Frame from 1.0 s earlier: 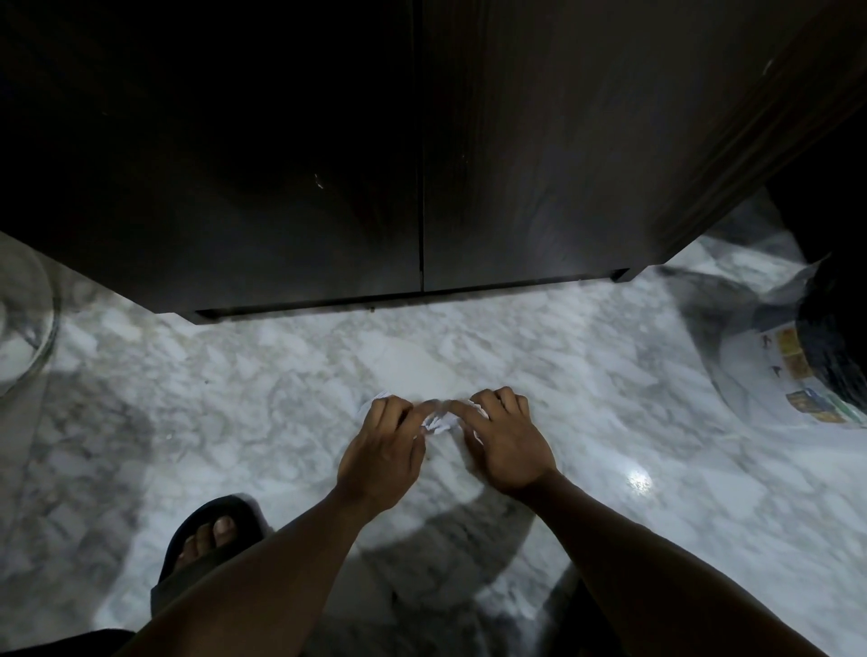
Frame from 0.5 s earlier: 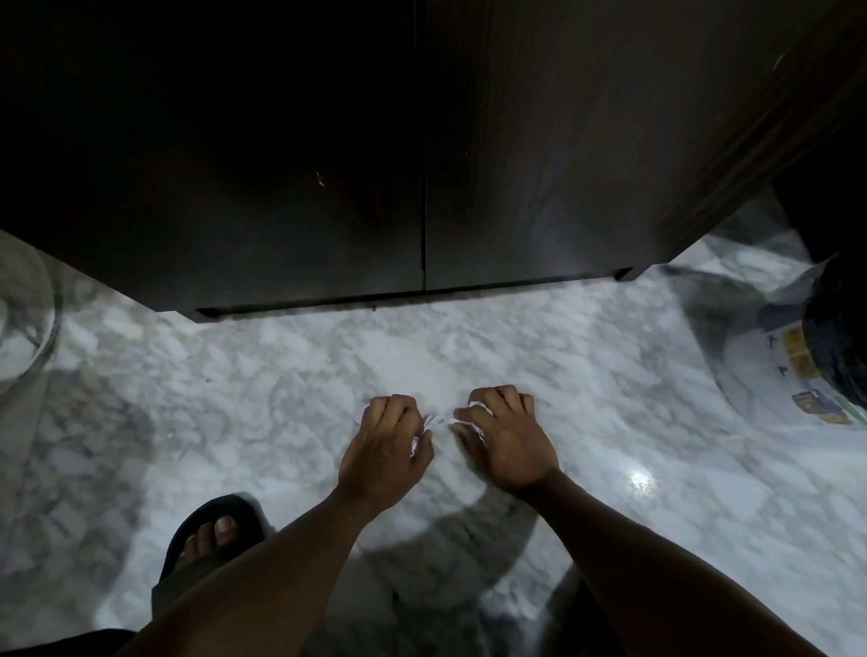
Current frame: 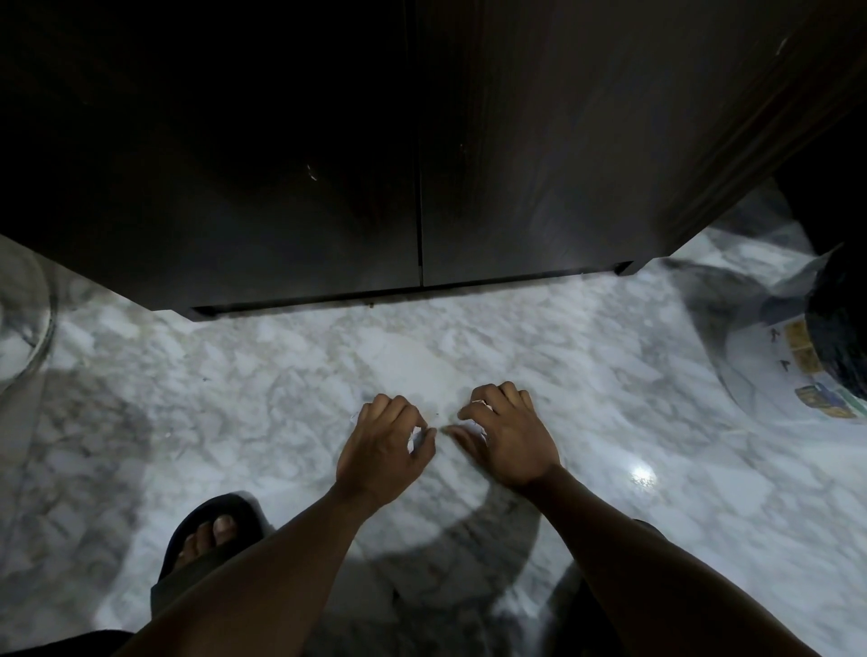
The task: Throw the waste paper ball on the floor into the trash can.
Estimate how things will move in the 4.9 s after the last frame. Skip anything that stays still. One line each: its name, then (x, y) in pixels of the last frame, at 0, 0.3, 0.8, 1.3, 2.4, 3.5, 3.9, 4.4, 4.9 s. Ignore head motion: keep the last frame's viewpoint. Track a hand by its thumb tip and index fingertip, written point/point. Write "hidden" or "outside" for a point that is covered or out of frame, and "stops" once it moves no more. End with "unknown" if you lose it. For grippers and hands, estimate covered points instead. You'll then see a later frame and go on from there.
crumpled white paper: (415, 438) (412, 435) (402, 397) (491, 304) outside hidden hidden hidden hidden
crumpled white paper: (480, 428) (483, 426) (501, 388) (686, 289) outside hidden hidden hidden hidden
small white paper scrap: hidden hidden hidden hidden hidden hidden (532, 463) (532, 463) (493, 423)
left hand: (426, 427)/(413, 433) (426, 413)/(406, 437) (430, 388)/(418, 375) (536, 298)/(520, 270) outside (636, 300)/(625, 285) (485, 496)/(429, 392) (479, 522)/(429, 399) (479, 521)/(428, 399)
right hand: (450, 421)/(464, 415) (450, 411)/(475, 419) (472, 376)/(482, 385) (635, 255)/(651, 274) outside outside (515, 430)/(516, 410) (492, 425)/(493, 406) (481, 408)/(474, 398)

